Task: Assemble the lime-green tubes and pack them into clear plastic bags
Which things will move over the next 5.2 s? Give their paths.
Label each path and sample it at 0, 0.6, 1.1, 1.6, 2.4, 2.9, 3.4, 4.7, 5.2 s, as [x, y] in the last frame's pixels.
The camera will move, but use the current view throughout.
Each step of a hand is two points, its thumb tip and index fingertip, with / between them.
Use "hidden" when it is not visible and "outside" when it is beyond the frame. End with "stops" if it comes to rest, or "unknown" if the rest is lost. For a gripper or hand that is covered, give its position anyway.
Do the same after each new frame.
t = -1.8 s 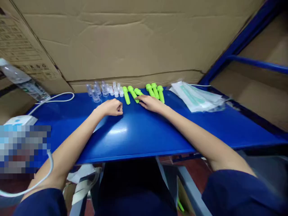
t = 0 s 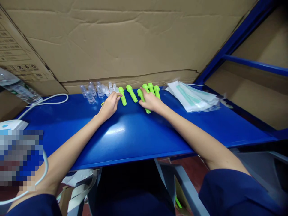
lime-green plastic tube: [144, 100] [131, 106] [132, 108] [132, 108] [131, 107] [123, 109] [125, 108] [123, 108] [125, 106]
yellow rubber ring: [122, 97] [120, 93] [123, 94] [122, 95] [125, 92] [123, 93] [123, 91] [121, 92] [123, 91]
left hand: [120, 97]/[123, 96] [122, 94]/[120, 91] [125, 97]/[124, 93] [123, 96]/[122, 93] [128, 95]/[127, 86] [123, 94]/[123, 90] [123, 94]/[121, 90] [119, 91]/[117, 88] [124, 93]/[122, 89]
right hand: [140, 100]/[141, 87] [131, 109]/[124, 95] [130, 109]/[127, 93] [128, 109]/[127, 97] [123, 105]/[123, 91] [119, 101]/[121, 90] [119, 102]/[122, 91] [120, 101]/[122, 91] [122, 99]/[125, 90]

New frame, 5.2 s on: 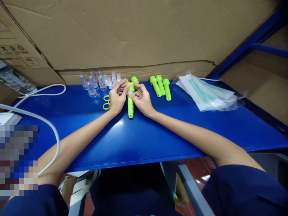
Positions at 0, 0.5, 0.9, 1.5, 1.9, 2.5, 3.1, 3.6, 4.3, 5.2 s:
lime-green plastic tube: [130, 102] [131, 103] [131, 103] [131, 103] [131, 104] [131, 101] [135, 99] [136, 101] [136, 99] [137, 99]
left hand: [130, 86]/[128, 81] [130, 86]/[128, 84] [129, 87]/[129, 82] [129, 87]/[128, 84] [129, 87]/[129, 88] [130, 87]/[127, 84] [136, 91]/[131, 83] [134, 89]/[128, 85] [135, 90]/[129, 87] [135, 90]/[129, 87]
right hand: [128, 93]/[131, 83] [128, 94]/[132, 84] [127, 94]/[131, 87] [127, 95]/[132, 89] [127, 95]/[132, 91] [125, 99]/[130, 81] [126, 97]/[133, 82] [130, 92]/[134, 83] [128, 96]/[136, 86] [128, 95]/[137, 86]

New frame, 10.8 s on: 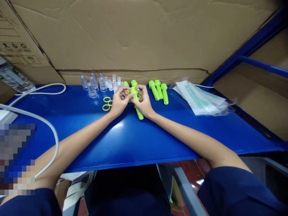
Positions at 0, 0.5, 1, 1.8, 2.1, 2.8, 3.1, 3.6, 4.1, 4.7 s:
left hand: [136, 94]/[131, 91] [136, 93]/[133, 92] [137, 94]/[131, 91] [138, 94]/[129, 91] [138, 94]/[129, 91] [136, 93]/[130, 94] [138, 94]/[130, 93] [137, 93]/[129, 91] [131, 89]/[124, 88] [133, 90]/[126, 89]

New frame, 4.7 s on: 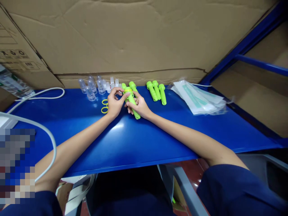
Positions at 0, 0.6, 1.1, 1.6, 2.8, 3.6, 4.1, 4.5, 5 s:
left hand: [130, 92]/[123, 92] [131, 92]/[125, 91] [132, 92]/[126, 91] [132, 93]/[130, 91] [133, 93]/[127, 94] [132, 93]/[127, 93] [133, 94]/[127, 94] [128, 91]/[123, 90] [131, 93]/[128, 88]
right hand: [124, 104]/[128, 93] [126, 103]/[131, 90] [126, 102]/[132, 93] [127, 103]/[133, 92] [127, 102]/[136, 93] [127, 100]/[135, 92] [127, 99]/[135, 92] [125, 101]/[131, 89] [126, 99]/[133, 87]

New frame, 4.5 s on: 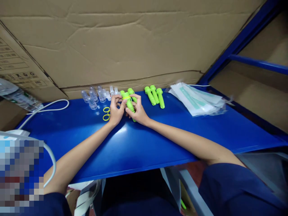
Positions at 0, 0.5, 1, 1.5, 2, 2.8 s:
left hand: [127, 100]/[122, 99] [129, 101]/[126, 97] [129, 102]/[125, 99] [129, 102]/[126, 100] [129, 102]/[127, 100] [130, 103]/[129, 100]

